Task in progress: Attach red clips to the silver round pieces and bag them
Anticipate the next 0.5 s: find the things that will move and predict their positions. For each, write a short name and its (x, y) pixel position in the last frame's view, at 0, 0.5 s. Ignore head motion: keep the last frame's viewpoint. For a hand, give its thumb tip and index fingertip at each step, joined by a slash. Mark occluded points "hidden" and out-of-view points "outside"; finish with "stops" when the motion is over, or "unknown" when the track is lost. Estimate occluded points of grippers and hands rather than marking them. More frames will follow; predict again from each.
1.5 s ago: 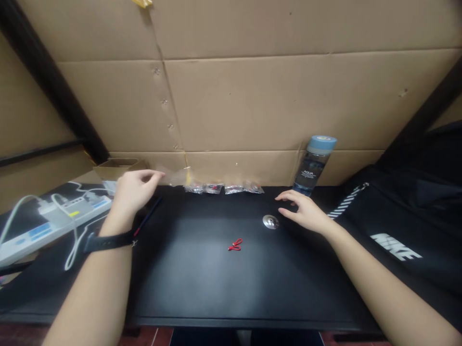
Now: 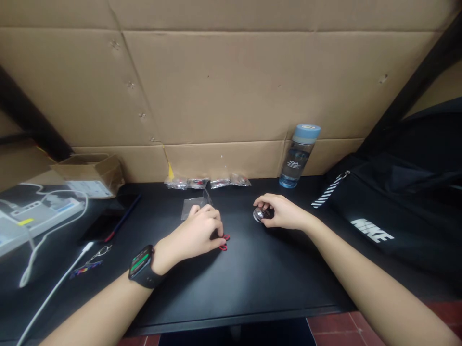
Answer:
red clip: (224, 237) (231, 222)
left hand: (226, 242)/(220, 239) (229, 223)/(227, 225)

